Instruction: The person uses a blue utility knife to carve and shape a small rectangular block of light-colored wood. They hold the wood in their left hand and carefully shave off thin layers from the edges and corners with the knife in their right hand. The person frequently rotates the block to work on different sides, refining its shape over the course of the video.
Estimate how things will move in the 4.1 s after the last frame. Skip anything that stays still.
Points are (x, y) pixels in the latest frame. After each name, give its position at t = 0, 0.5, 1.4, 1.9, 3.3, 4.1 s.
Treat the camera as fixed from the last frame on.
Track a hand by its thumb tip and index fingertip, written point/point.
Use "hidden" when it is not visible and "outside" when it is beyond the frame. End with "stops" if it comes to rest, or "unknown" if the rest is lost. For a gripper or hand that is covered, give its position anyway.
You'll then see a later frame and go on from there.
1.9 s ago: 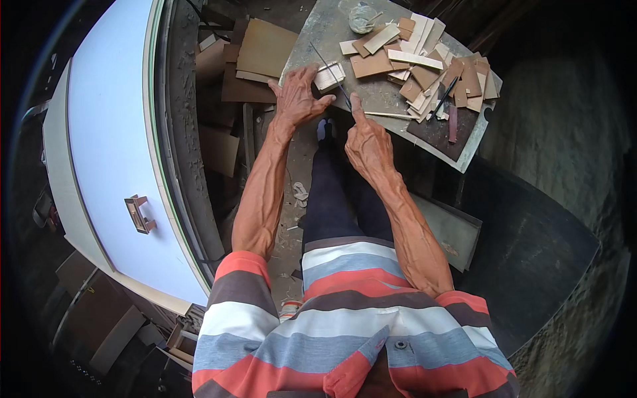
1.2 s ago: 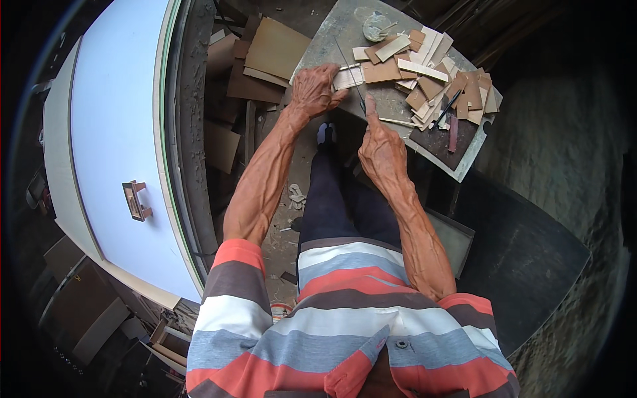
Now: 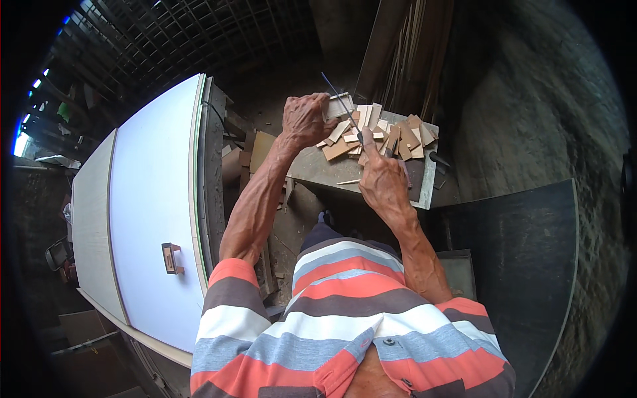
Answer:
blue-bladed knife with dark handle: (356, 129) (364, 125) (341, 86) (341, 76) (364, 88) (368, 105)
small light-colored wooden block: (336, 105) (342, 94) (337, 79) (337, 69) (352, 78) (346, 84)
left hand: (337, 121)/(325, 105) (340, 110)/(330, 89) (331, 94)/(326, 77) (331, 83)/(327, 64) (346, 92)/(341, 75) (344, 98)/(336, 83)
right hand: (370, 166)/(372, 126) (377, 164)/(385, 126) (357, 130)/(355, 97) (354, 124)/(355, 90) (378, 132)/(376, 101) (381, 143)/(380, 109)

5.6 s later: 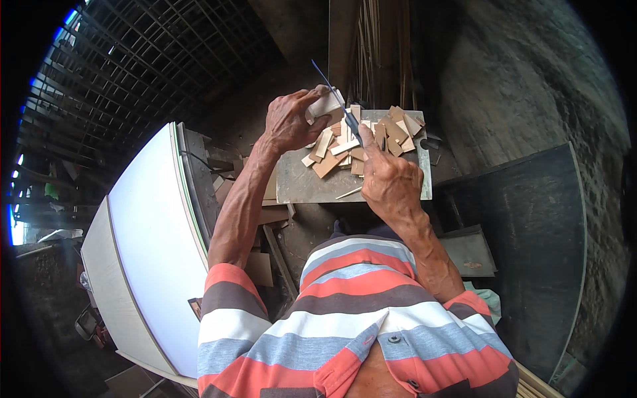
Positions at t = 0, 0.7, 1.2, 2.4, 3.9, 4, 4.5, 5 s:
blue-bladed knife with dark handle: (349, 117) (356, 132) (352, 126) (352, 128) (345, 115) (352, 124) (347, 113) (342, 113)
left hand: (323, 118)/(326, 94) (320, 120)/(317, 97) (319, 124)/(311, 102) (320, 126)/(313, 104) stops
right hand: (373, 167)/(368, 127) (377, 173)/(372, 139) (373, 159)/(366, 128) (379, 165)/(369, 134) (378, 159)/(368, 133) (376, 150)/(365, 124) (376, 148)/(367, 119) (369, 144)/(360, 115)

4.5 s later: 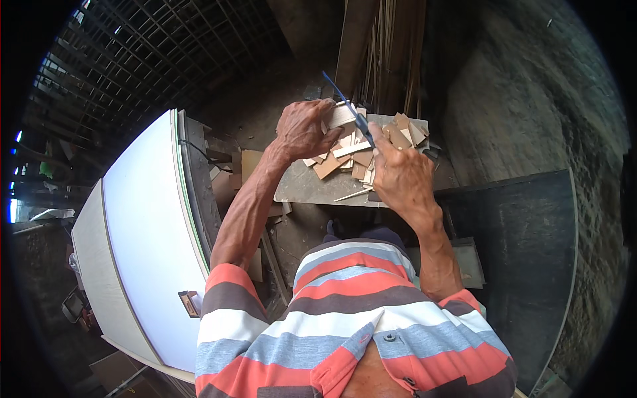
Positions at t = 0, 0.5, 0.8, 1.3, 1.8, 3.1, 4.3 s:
blue-bladed knife with dark handle: (359, 120) (353, 120) (375, 127) (364, 146) (349, 133) (370, 126) (354, 178)
small light-colored wooden block: (338, 114) (333, 115) (326, 119) (323, 121) (326, 122) (345, 145) (315, 141)
left hand: (333, 131)/(330, 107) (329, 131)/(326, 108) (323, 131)/(315, 108) (321, 135)/(313, 112) (322, 139)/(318, 116) (352, 153)/(332, 121) (322, 152)/(295, 132)
right hand: (385, 160)/(378, 129) (378, 154)/(372, 124) (401, 175)/(397, 135) (390, 185)/(381, 150) (375, 163)/(365, 136) (376, 144)/(368, 147) (378, 208)/(368, 187)

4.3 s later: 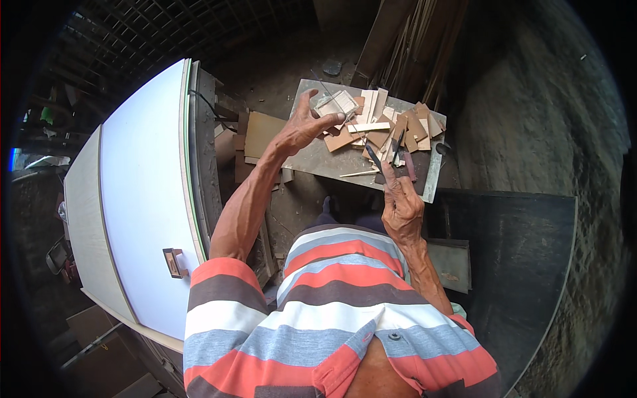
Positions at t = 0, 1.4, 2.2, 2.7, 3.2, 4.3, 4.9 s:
blue-bladed knife with dark handle: (371, 152) (379, 150) (326, 174) (321, 171) (325, 175) (323, 168) (320, 165)
small light-colored wooden block: (335, 107) (299, 133) (301, 147) (301, 148) (300, 146) (303, 140) (302, 140)
left hand: (342, 120)/(315, 96) (304, 141)/(286, 132) (303, 153)/(298, 147) (302, 153)/(294, 145) (300, 154)/(293, 147) (303, 146)/(302, 143) (303, 147)/(301, 146)
right hand: (390, 188)/(385, 164) (379, 178)/(372, 177) (336, 187)/(335, 179) (331, 185)/(331, 176) (334, 189)/(333, 177) (335, 192)/(330, 167) (329, 188)/(325, 164)

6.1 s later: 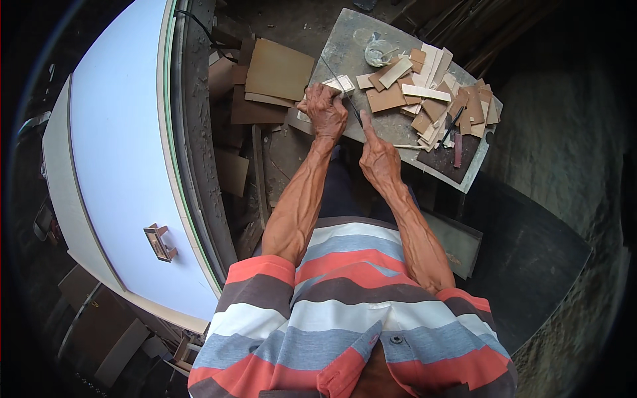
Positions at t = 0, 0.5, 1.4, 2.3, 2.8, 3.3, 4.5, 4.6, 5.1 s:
blue-bladed knife with dark handle: (355, 110) (360, 122) (359, 125) (357, 123) (361, 119) (361, 122) (361, 109) (363, 120) (359, 112)

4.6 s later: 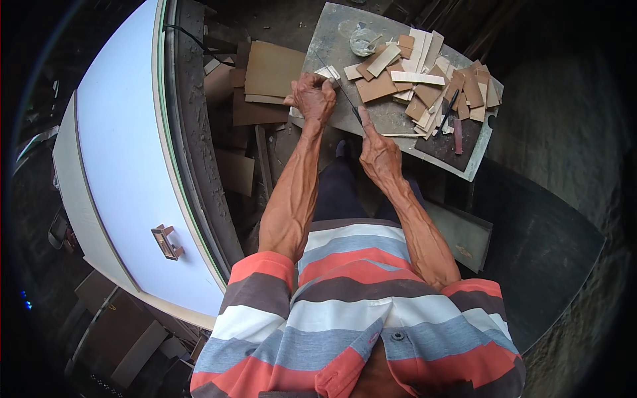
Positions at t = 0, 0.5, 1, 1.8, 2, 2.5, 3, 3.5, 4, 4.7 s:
blue-bladed knife with dark handle: (354, 110) (350, 103) (354, 109) (345, 90) (354, 104) (345, 91) (349, 96) (392, 129) (390, 136) (362, 108)
left hand: (328, 84)/(327, 84) (329, 87)/(328, 85) (329, 88)/(330, 86) (331, 89)/(332, 87) (331, 89)/(332, 87) (331, 88)/(331, 87) (332, 88)/(331, 86) (328, 97)/(327, 91) (334, 117)/(339, 110) (326, 97)/(327, 90)
right hand: (365, 137)/(362, 106) (360, 134)/(357, 100) (364, 135)/(360, 103) (362, 120)/(355, 90) (366, 126)/(359, 96) (362, 120)/(356, 90) (364, 124)/(358, 94) (395, 158)/(397, 140) (395, 163)/(397, 149) (374, 133)/(374, 119)

